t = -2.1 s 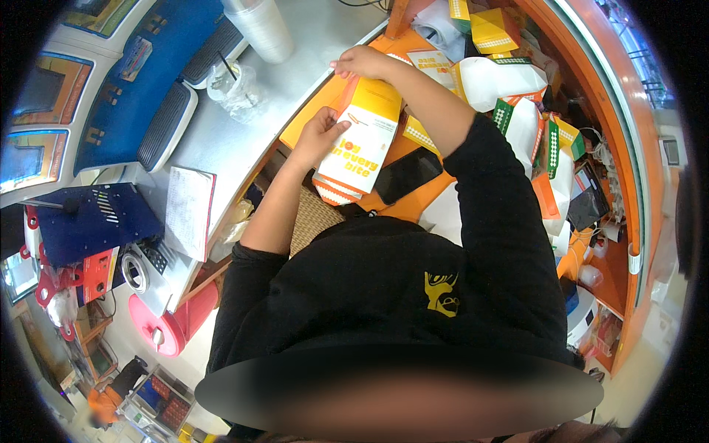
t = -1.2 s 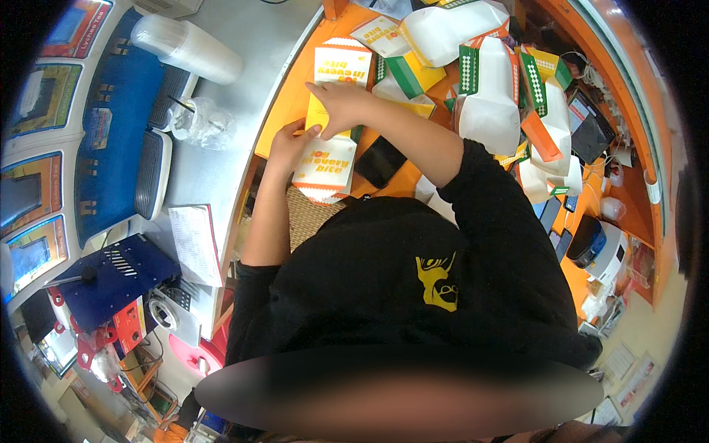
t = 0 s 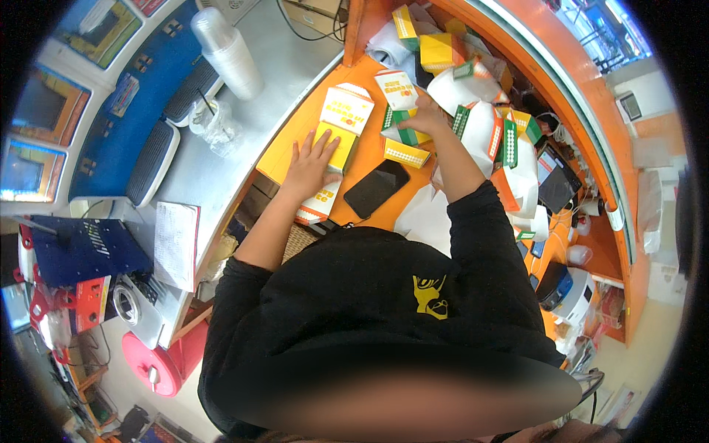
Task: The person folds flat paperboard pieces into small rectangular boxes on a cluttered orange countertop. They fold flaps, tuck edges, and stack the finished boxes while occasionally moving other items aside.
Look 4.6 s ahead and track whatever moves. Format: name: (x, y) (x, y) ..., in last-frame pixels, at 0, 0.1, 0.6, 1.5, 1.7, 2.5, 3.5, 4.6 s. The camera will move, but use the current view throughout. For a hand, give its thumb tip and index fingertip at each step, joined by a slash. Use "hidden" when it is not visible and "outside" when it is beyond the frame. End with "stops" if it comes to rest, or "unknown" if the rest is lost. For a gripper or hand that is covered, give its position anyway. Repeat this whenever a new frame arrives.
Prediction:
yellow and white paperboard box: (460, 89) (423, 115) (319, 154) (332, 153) (335, 149) (330, 142) (330, 144) hidden
yellow and white paperboard box: hidden hidden (431, 109) (431, 109) (431, 109) (431, 109) (425, 129) (324, 135)
left hand: (336, 181)/(337, 139) (333, 172)/(335, 140) (308, 142)/(315, 135) (321, 126)/(319, 120) (326, 119)/(325, 114) (320, 127)/(317, 118) (319, 149)/(317, 133) (308, 151)/(308, 138)
right hand: (397, 128)/(420, 99) (397, 121)/(420, 95) (319, 126)/(353, 117) (327, 174)/(326, 126) (324, 175)/(332, 127) (311, 173)/(318, 121) (414, 124)/(413, 112) (318, 121)/(313, 112)

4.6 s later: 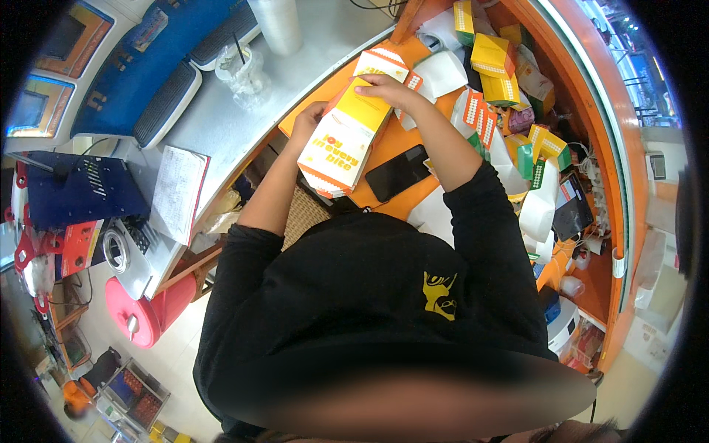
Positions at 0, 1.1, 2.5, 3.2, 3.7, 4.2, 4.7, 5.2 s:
yellow and white paperboard box: (434, 78) (427, 87) (363, 120) (369, 118) (356, 117) (357, 117) (364, 123) (364, 123)
yellow and white paperboard box: hidden hidden hidden hidden hidden hidden (484, 129) (407, 91)
left hand: (337, 119)/(338, 106) (347, 124)/(341, 101) (354, 120)/(340, 107) (380, 140)/(352, 88) (377, 143)/(350, 90) (374, 134)/(351, 91) (365, 118)/(364, 90) (360, 124)/(361, 98)
right hand: (353, 91)/(350, 81) (407, 122)/(414, 116) (382, 61)/(377, 49) (379, 68)/(375, 56) (375, 70)/(369, 52) (397, 70)/(402, 59) (449, 148)/(460, 128) (448, 67)/(426, 63)

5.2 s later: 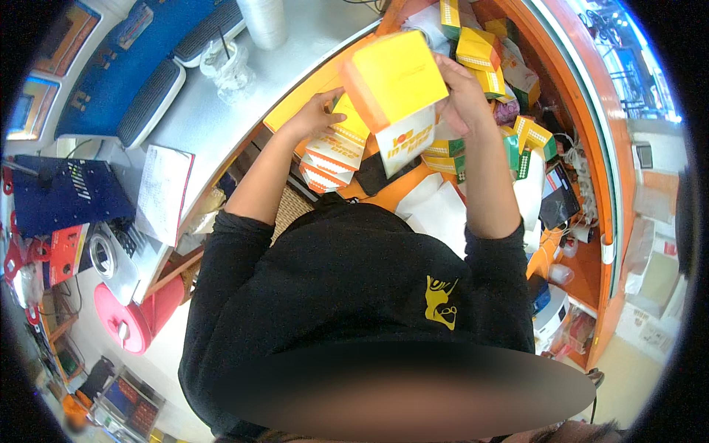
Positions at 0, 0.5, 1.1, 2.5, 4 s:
yellow and white paperboard box: (394, 83) (368, 102) (358, 117) (365, 117) hidden
yellow and white paperboard box: hidden (450, 130) (450, 130) (441, 140) (361, 127)
left hand: (345, 118)/(346, 91) (333, 96)/(335, 99) (340, 124)/(334, 105) (354, 143)/(344, 101) (331, 121)/(331, 113)
right hand: (436, 59)/(413, 56) (376, 104)/(371, 106) (352, 138)/(385, 102) (429, 116)/(430, 114) (385, 125)/(352, 99)

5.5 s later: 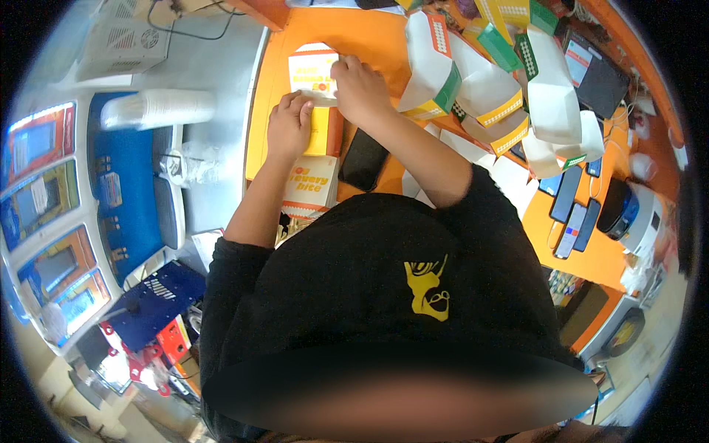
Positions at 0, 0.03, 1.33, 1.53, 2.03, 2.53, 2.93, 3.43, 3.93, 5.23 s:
yellow and white paperboard box: (430, 66) (430, 66) (315, 123) (315, 132) (309, 130) (312, 131) (313, 129) (317, 122) (337, 130) hidden
yellow and white paperboard box: (485, 86) (485, 86) (485, 86) (485, 86) (485, 86) (485, 86) (485, 86) (485, 86) (485, 86) (275, 118)
left hand: (310, 105)/(310, 97) (308, 104)/(309, 96) (307, 155)/(283, 127) (322, 160)/(286, 121) (292, 173)/(291, 153) (312, 160)/(306, 147) (331, 202)/(318, 185) (359, 156)/(308, 137) (355, 158)/(309, 142) (254, 177)/(238, 137)
right hand: (344, 93)/(350, 78) (354, 101)/(356, 84) (320, 113)/(329, 85) (298, 125)/(293, 110) (300, 134)/(291, 120) (303, 132)/(294, 118) (301, 131)/(293, 117) (298, 125)/(292, 110) (307, 90)/(304, 90) (301, 98)/(277, 100)

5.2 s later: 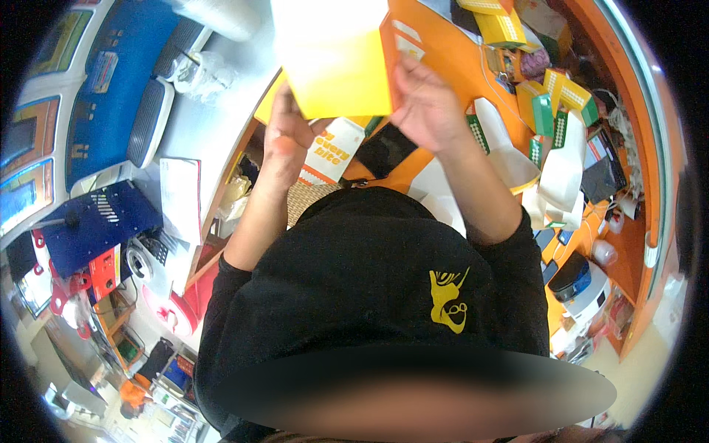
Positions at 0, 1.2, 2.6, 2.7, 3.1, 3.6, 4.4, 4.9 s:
yellow and white paperboard box: (338, 72) (353, 108) (350, 106) (350, 106) hidden hidden hidden hidden
yellow and white paperboard box: (501, 150) (501, 150) (508, 141) (465, 143) (365, 100) (359, 105) (364, 101) (370, 96)
left hand: (302, 117)/(288, 71) (354, 101)/(330, 81) (320, 92)/(306, 57) (303, 132)/(290, 75) (287, 157)/(288, 155) (300, 157)/(304, 167) (320, 134)/(312, 149) (374, 145)/(349, 101)
right hand: (401, 69)/(370, 56) (379, 88)/(393, 100) (521, 153)/(528, 124) (495, 159)/(497, 92) (336, 92)/(365, 52) (323, 102)/(344, 55) (349, 69)/(362, 64) (356, 61)/(354, 61)

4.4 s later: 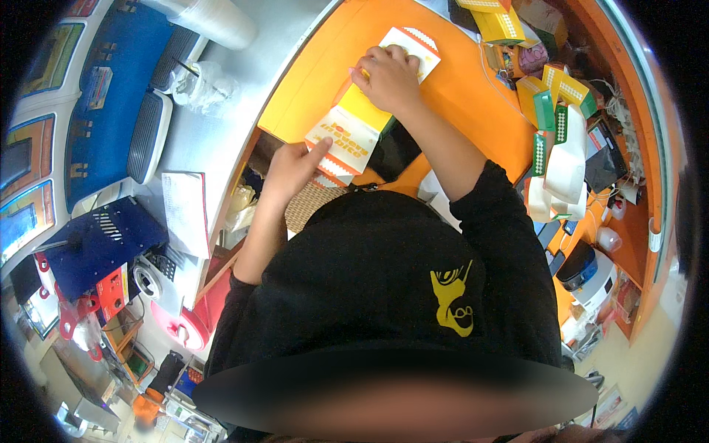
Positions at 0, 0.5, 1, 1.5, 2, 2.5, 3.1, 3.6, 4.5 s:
yellow and white paperboard box: (566, 157) (566, 157) (566, 157) (566, 157) (514, 167) (371, 106) (374, 100) (382, 102) (387, 103)
yellow and white paperboard box: (568, 89) (568, 89) (568, 89) (568, 89) (568, 89) (568, 89) (568, 89) (568, 89) (569, 118)
left hand: (328, 140)/(319, 156) (380, 148)/(353, 105) (383, 132)/(367, 97) (377, 121)/(380, 97) (367, 111)/(360, 77) (354, 88)/(342, 72) (379, 75)/(369, 56) (390, 65)/(375, 57) (380, 90)/(376, 77)
right hand: (352, 73)/(364, 67) (357, 65)/(354, 64) (365, 66)/(352, 60) (521, 118)/(530, 110) (533, 180)/(535, 156) (390, 124)/(389, 116) (394, 86)/(418, 68) (407, 77)/(410, 92) (589, 130)/(582, 132)

